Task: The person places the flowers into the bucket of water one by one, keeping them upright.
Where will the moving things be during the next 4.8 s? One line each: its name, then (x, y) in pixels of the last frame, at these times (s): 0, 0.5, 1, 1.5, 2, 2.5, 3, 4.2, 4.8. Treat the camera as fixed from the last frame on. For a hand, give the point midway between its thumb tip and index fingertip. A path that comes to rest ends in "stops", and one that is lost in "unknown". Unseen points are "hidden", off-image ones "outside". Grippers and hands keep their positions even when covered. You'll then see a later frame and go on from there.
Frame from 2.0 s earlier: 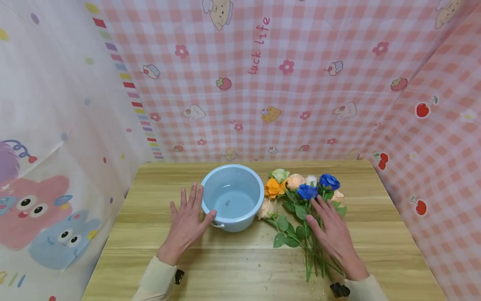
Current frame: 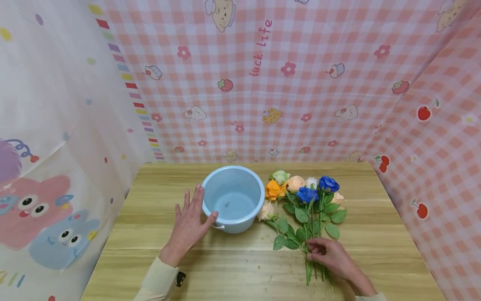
peach rose with leafy stem: (286, 232) (285, 232) (286, 232) (288, 229) (293, 220) (299, 211) (304, 202) (294, 185) (283, 172)
right hand: (301, 245) (301, 248) (303, 247) (303, 245) (306, 238) (306, 229) (304, 221) (294, 205) (283, 194)

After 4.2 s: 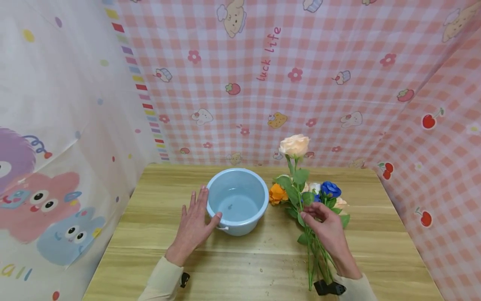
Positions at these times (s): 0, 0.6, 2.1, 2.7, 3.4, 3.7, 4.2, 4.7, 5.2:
peach rose with leafy stem: (298, 188) (288, 175) (261, 154) (251, 156) (246, 164) (243, 166) (236, 169) (228, 173) (224, 174)
right hand: (298, 208) (288, 197) (259, 174) (250, 175) (244, 181) (241, 183) (235, 183) (230, 189) (228, 190)

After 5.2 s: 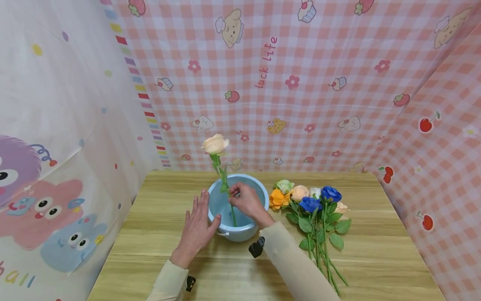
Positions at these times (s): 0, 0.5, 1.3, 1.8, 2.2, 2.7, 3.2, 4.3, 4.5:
right hand: (228, 195) (228, 196) (228, 200) (235, 188) (240, 181) (256, 188) (280, 193) (306, 208) (309, 212)

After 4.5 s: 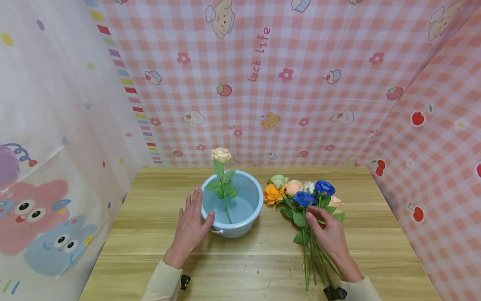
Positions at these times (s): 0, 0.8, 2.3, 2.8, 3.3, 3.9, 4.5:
blue rose with leafy stem: (303, 225) (303, 225) (302, 227) (302, 227) (306, 223) (308, 216) (304, 207)
right hand: (303, 207) (304, 223) (297, 233) (297, 233) (301, 227) (303, 218) (300, 211)

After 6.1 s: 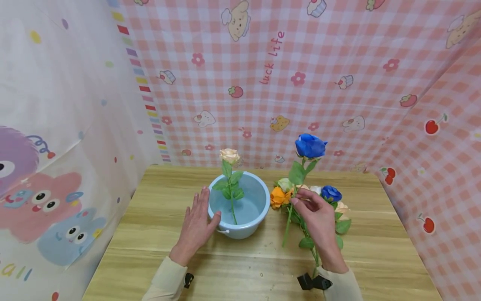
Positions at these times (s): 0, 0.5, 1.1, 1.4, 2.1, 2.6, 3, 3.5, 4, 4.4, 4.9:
blue rose with leafy stem: (298, 183) (288, 169) (274, 158) (266, 158) (250, 170) (241, 176) (235, 180) (229, 181) (228, 184) (225, 188) (225, 189)
right hand: (290, 193) (279, 182) (267, 172) (260, 171) (248, 179) (240, 185) (234, 187) (230, 189) (229, 193) (229, 192) (240, 182)

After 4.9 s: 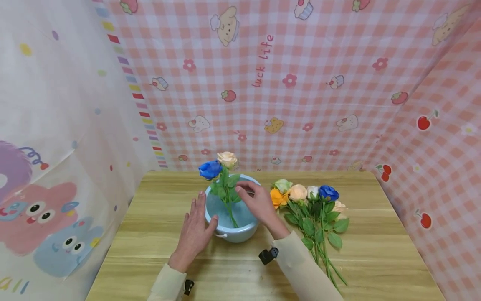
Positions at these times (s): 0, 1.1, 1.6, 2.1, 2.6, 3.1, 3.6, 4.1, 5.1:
right hand: (236, 184) (270, 194) (289, 202) (302, 211) (312, 219) (317, 225) (319, 228) (321, 233) (320, 237)

